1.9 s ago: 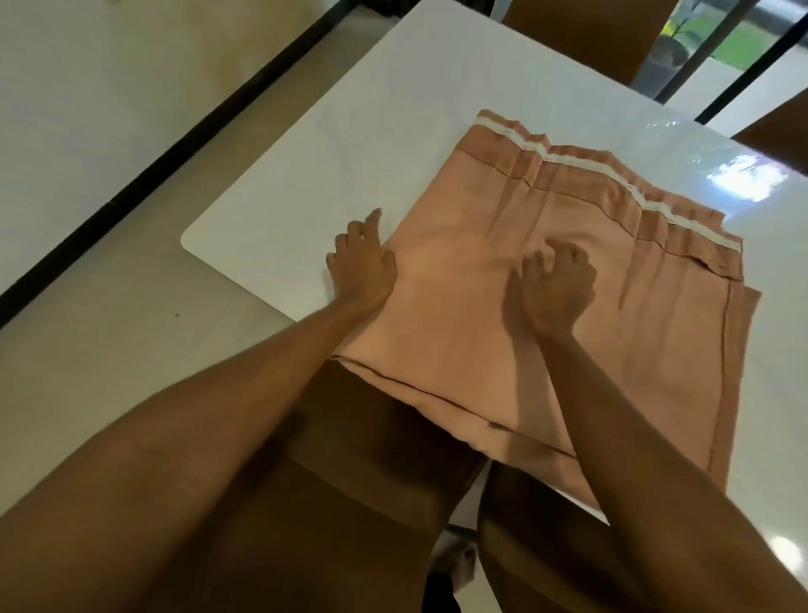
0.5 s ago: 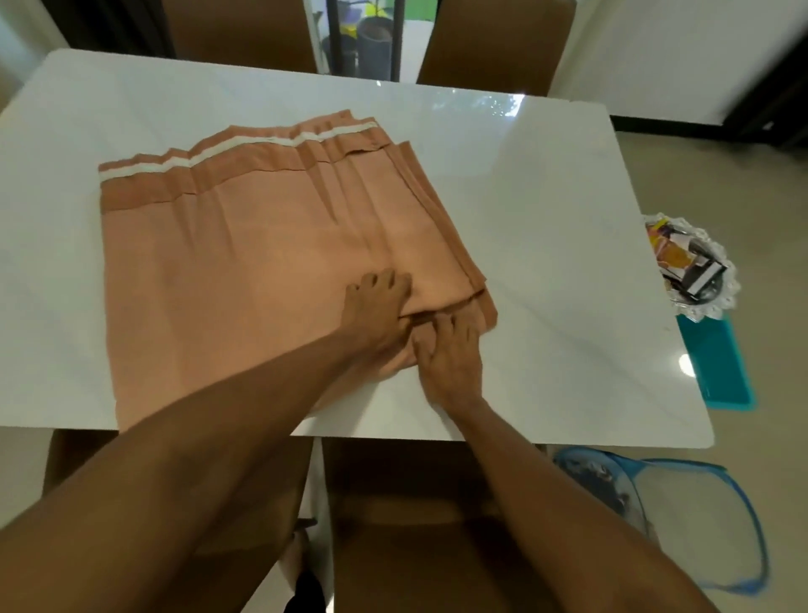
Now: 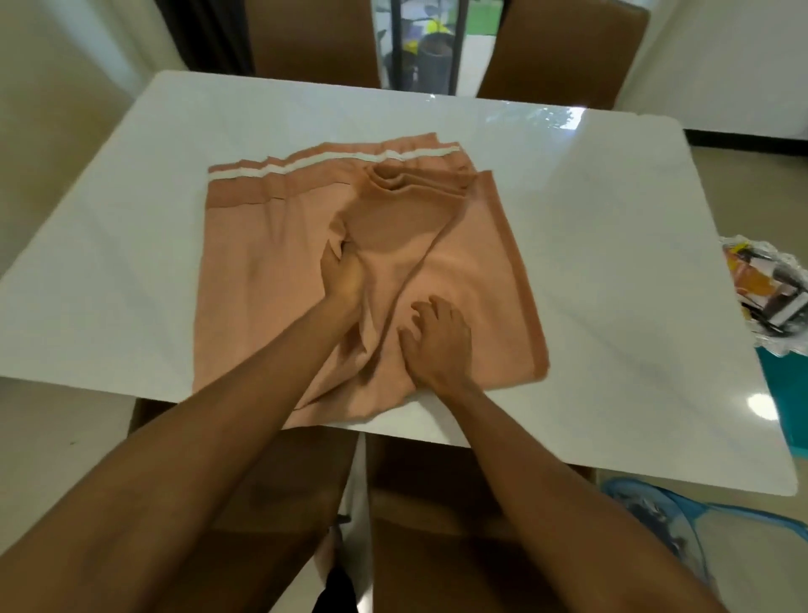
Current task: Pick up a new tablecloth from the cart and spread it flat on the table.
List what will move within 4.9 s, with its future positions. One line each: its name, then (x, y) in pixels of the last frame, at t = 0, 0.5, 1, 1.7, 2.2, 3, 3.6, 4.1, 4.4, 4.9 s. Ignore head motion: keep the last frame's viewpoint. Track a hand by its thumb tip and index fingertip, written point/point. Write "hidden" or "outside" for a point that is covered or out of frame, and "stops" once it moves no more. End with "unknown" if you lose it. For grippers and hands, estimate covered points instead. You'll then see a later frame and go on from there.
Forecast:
peach tablecloth with pleated edge: (366, 278) (321, 290) (281, 295) (315, 304) (358, 319) (360, 258) (345, 255) (295, 250) (288, 251) (296, 261)
left hand: (346, 240)/(351, 236) (82, 311)/(94, 310) (153, 309)/(139, 282) (202, 316)/(173, 292) (307, 336)/(301, 306) (349, 298)/(310, 287) (309, 309)/(305, 280) (306, 268)/(279, 253) (272, 255)/(246, 245) (283, 328)/(262, 299)
right hand: (404, 327)/(414, 312) (335, 336)/(361, 299) (261, 318)/(279, 290) (397, 318)/(423, 289) (428, 354)/(461, 331) (378, 241)/(385, 222) (361, 283)/(383, 253) (304, 220)/(304, 196) (294, 233)/(294, 212) (309, 313)/(334, 268)

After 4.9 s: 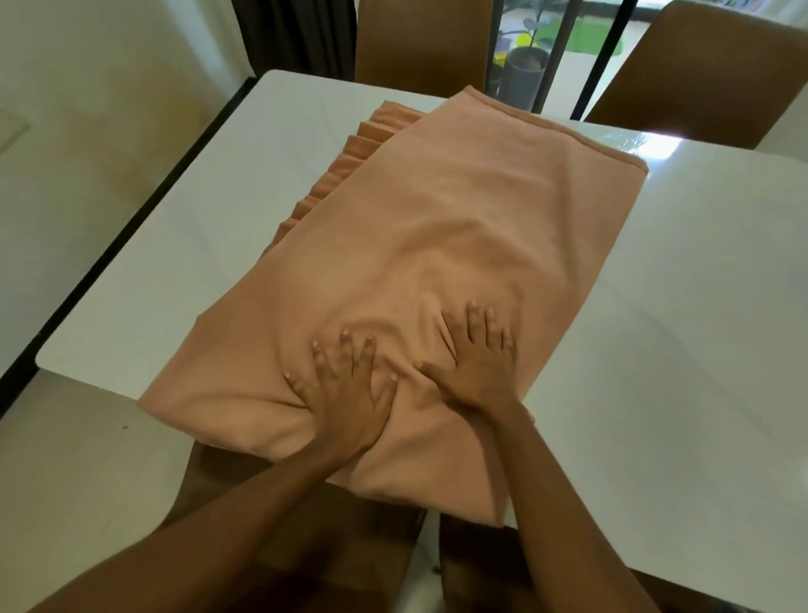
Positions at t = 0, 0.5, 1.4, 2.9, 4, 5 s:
peach tablecloth with pleated edge: (410, 297) (447, 305) (427, 271) (386, 297) (349, 320) (448, 330)
left hand: (391, 373)/(367, 334) (452, 327)/(437, 287) (448, 205)/(424, 179) (188, 368)/(159, 358) (314, 458)/(324, 455) (453, 451)/(437, 387)
right hand: (420, 358)/(447, 308) (494, 326)/(510, 291) (476, 189)/(486, 168) (415, 349)/(439, 325) (274, 401)/(309, 367) (604, 444)/(605, 409)

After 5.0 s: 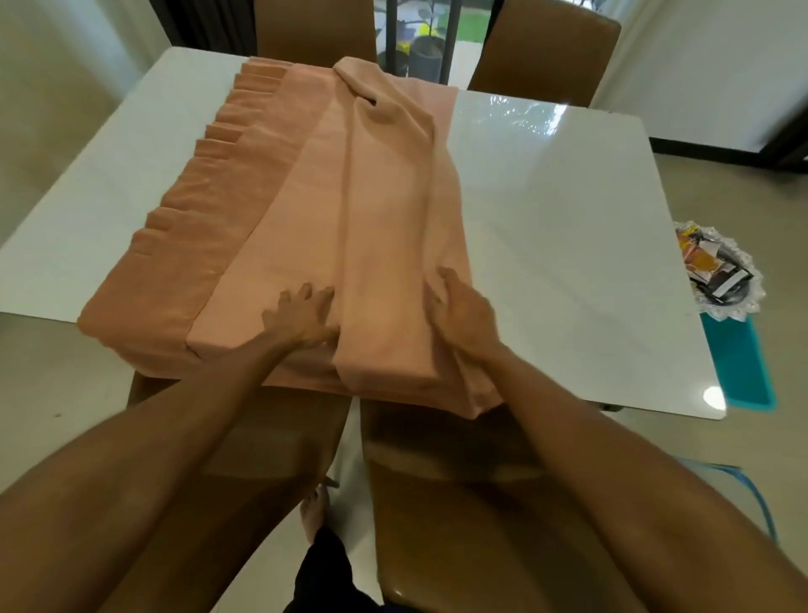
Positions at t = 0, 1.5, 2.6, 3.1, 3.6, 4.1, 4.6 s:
peach tablecloth with pleated edge: (322, 227) (349, 239) (394, 218) (418, 214) (441, 209) stops
left hand: (343, 327)/(329, 285) (347, 317)/(331, 283) (389, 184)/(378, 169) (446, 150)/(438, 137) (451, 140)/(437, 126) (455, 131)/(442, 115) (459, 166)/(453, 156)
right hand: (435, 289)/(441, 273) (506, 299)/(505, 280) (545, 213)/(564, 214) (485, 160)/(500, 153) (519, 161)/(548, 156) (526, 154)/(553, 152) (566, 173)/(569, 168)

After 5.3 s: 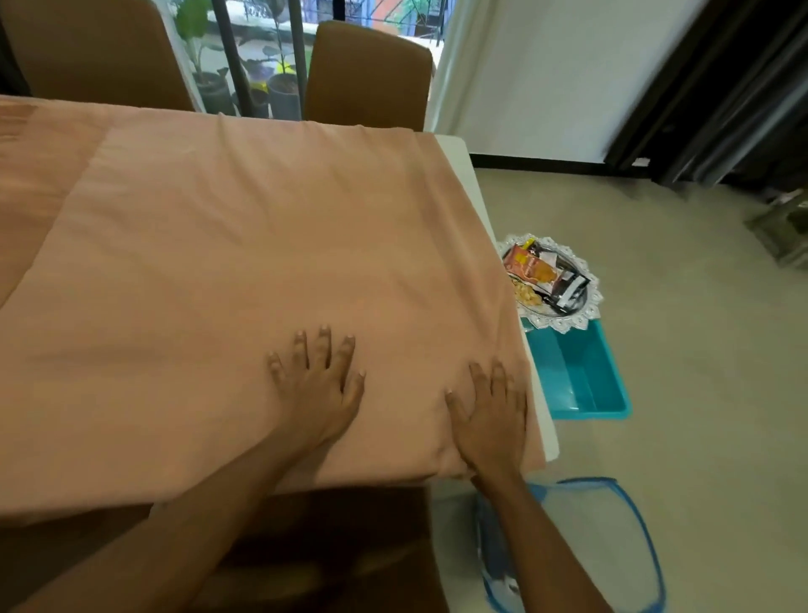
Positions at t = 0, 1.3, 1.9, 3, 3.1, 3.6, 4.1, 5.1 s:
peach tablecloth with pleated edge: (246, 297) (284, 285) (285, 283) (314, 211) (327, 204) (322, 190) (339, 188) (302, 250)
left hand: (358, 372)/(347, 336) (394, 368)/(367, 338) (392, 366)/(366, 337) (421, 181)/(402, 170) (423, 178)/(404, 165) (423, 163)/(406, 161) (426, 153)/(409, 139) (433, 273)/(436, 268)
right hand: (452, 387)/(475, 361) (461, 341)/(461, 316) (465, 341)/(468, 317) (428, 162)/(433, 150) (435, 168)/(445, 156) (433, 145)/(436, 137) (439, 148)/(449, 137) (415, 234)/(419, 217)

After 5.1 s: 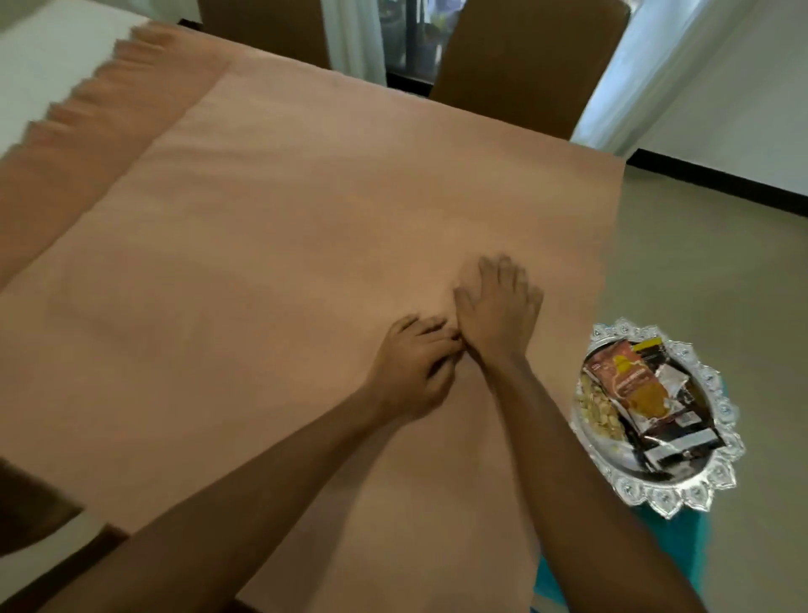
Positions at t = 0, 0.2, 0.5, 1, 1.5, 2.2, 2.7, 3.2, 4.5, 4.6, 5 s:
peach tablecloth with pleated edge: (303, 272) (260, 304) (209, 352) (214, 347) (172, 307) outside outside outside (2, 127) outside outside
left hand: (450, 358)/(460, 351) (318, 438)/(330, 405) (162, 565)/(181, 501) (59, 474)/(70, 436) outside outside outside outside (16, 58)/(47, 45) (19, 50)/(49, 36) (8, 39)/(35, 26)
right hand: (462, 290)/(485, 265) (399, 364)/(425, 333) (263, 513)/(301, 463) (176, 469)/(208, 431) (1, 370)/(44, 336) outside outside outside (4, 63)/(51, 70) (4, 56)/(51, 62) outside/(37, 49)

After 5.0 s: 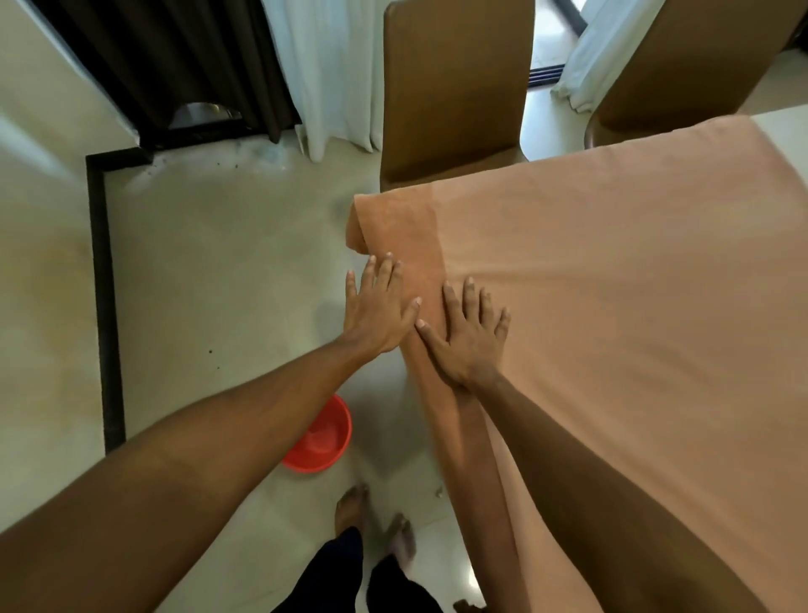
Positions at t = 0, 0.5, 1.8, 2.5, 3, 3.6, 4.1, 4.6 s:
peach tablecloth with pleated edge: (619, 348) (590, 311) (616, 410) (709, 494) (762, 557) (720, 533) (705, 549) outside
left hand: (415, 298)/(394, 263) (391, 216)/(371, 217) (403, 369)/(402, 373) (452, 403)/(453, 406) outside outside/(480, 604) outside outside
right hand: (423, 319)/(449, 285) (432, 236)/(451, 216) (400, 440)/(425, 390) (499, 535)/(495, 539) (534, 552)/(532, 557) (509, 567)/(498, 553) (509, 562)/(497, 562) outside

